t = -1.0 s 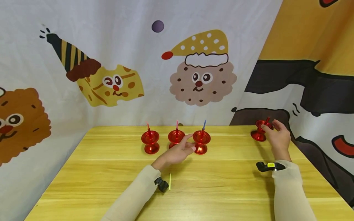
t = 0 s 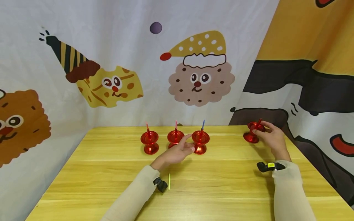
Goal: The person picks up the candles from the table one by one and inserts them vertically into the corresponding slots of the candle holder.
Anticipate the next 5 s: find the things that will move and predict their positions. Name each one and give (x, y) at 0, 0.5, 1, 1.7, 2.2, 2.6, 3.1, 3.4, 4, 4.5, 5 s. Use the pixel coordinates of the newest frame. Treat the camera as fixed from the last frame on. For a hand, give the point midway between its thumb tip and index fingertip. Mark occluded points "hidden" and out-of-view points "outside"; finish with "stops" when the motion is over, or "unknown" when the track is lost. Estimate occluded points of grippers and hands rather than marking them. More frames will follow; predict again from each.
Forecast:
red metal candle holder: (254, 132) (244, 134) (237, 135) (229, 137) (229, 137) (229, 137) (229, 137) (229, 137) (226, 138) stops
thin yellow candle: (169, 182) (169, 182) (169, 182) (170, 180) (171, 178) (173, 176) (173, 176) (174, 174) (192, 158) (215, 139) (223, 128)
left hand: (194, 141) (195, 143) (198, 151) (173, 186) (171, 184) (169, 181) (170, 178) (170, 177) (191, 163) (216, 145) (225, 131)
right hand: (260, 126) (250, 129) (242, 130) (233, 132) unknown

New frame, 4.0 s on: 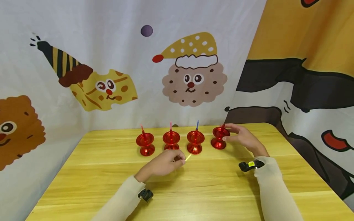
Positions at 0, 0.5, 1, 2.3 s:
thin yellow candle: (188, 158) (209, 139) (217, 127) (224, 121)
left hand: (186, 163) (210, 144) (218, 130) (224, 124)

